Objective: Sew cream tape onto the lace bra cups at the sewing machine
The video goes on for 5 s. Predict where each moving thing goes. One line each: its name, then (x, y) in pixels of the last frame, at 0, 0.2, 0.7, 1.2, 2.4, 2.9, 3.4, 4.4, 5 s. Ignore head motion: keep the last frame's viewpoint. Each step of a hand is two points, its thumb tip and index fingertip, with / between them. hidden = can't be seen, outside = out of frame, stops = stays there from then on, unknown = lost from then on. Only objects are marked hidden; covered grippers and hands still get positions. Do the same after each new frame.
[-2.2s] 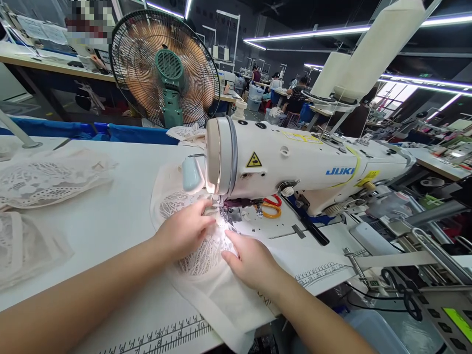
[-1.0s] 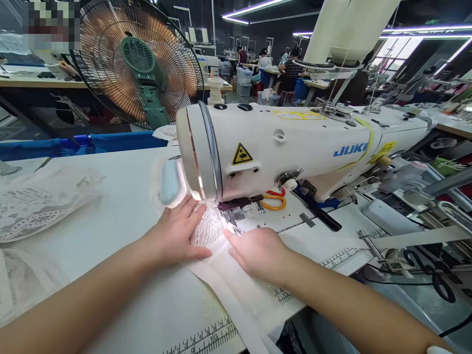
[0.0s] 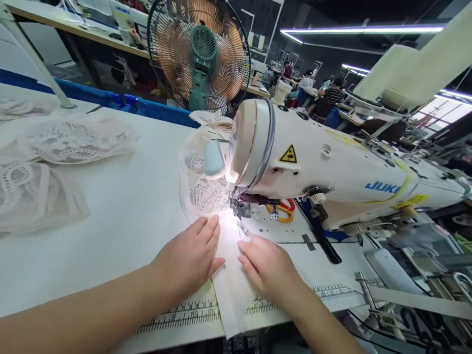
cream lace bra: (209, 202) (207, 203) (213, 193) (218, 188) (221, 189) (222, 187) (220, 185) (213, 182) (216, 173)
left hand: (223, 257)/(221, 229) (224, 260)/(220, 228) (223, 256)/(222, 222) (219, 246)/(224, 217) (209, 221)/(200, 210) (232, 291)/(243, 262) (212, 285)/(237, 263) (221, 273)/(223, 264) (224, 246)/(236, 246)
right hand: (244, 256)/(237, 251) (246, 256)/(237, 257) (251, 251)/(241, 253) (251, 249)/(242, 252) (247, 283)/(237, 269) (249, 280)/(241, 269) (252, 275)/(242, 265) (257, 270)/(247, 263) (237, 261)/(236, 243)

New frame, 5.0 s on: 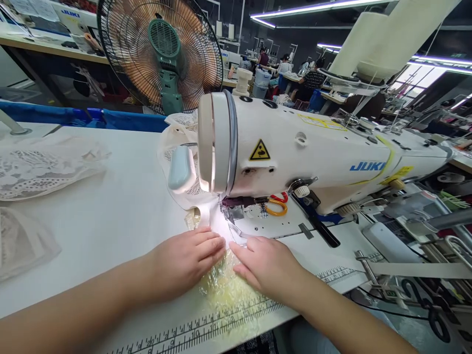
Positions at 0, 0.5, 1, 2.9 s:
cream lace bra: (184, 187) (176, 174) (170, 160) (160, 155)
cream lace bra: (18, 241) (18, 241) (18, 241) outside
left hand: (215, 258)/(230, 255) (206, 243)/(225, 237) (205, 224)/(220, 221) outside
right hand: (234, 269)/(232, 249) (229, 258)/(228, 231) (221, 252)/(226, 224) (225, 261)/(224, 244)

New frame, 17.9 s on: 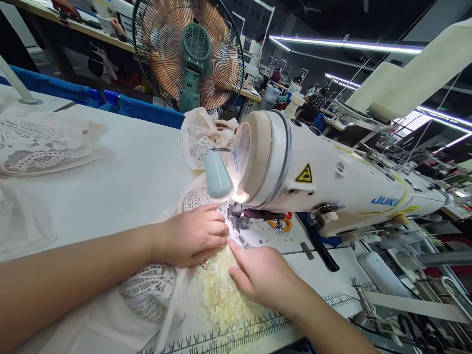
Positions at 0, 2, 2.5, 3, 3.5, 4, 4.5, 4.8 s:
cream lace bra: (173, 251) (172, 236) (168, 242) (154, 261) (181, 252) (192, 257) (194, 256) (197, 253)
left hand: (219, 247)/(229, 250) (208, 180)/(211, 181) (201, 176)/(204, 177) (186, 249)/(185, 251) (222, 233)/(209, 235) (199, 241)/(213, 235) (211, 237)/(211, 244) (214, 241)/(221, 241)
right hand: (233, 270)/(230, 242) (230, 270)/(227, 242) (230, 271)/(228, 241) (228, 273)/(227, 242) (215, 329)/(212, 278) (227, 296)/(226, 307) (229, 299)/(222, 285) (229, 297)/(223, 278)

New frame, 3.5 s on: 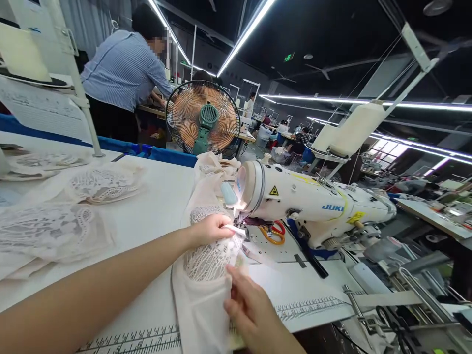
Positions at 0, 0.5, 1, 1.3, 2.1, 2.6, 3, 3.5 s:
cream lace bra: (206, 246) (211, 257) (211, 258) (213, 256) (214, 254) (216, 248) (222, 240) (222, 232)
left hand: (232, 234)/(224, 235) (215, 245)/(224, 243) (223, 243)/(223, 251) (225, 246)/(230, 249) (225, 238)/(232, 236) (223, 275)/(231, 256) (215, 257)/(225, 243) (217, 239)/(221, 228)
right hand: (230, 294)/(226, 267) (237, 283)/(236, 293) (238, 289)/(232, 283) (238, 288)/(233, 278) (240, 275)/(237, 272) (241, 269)/(241, 267) (240, 269)/(239, 252) (232, 262)/(236, 239)

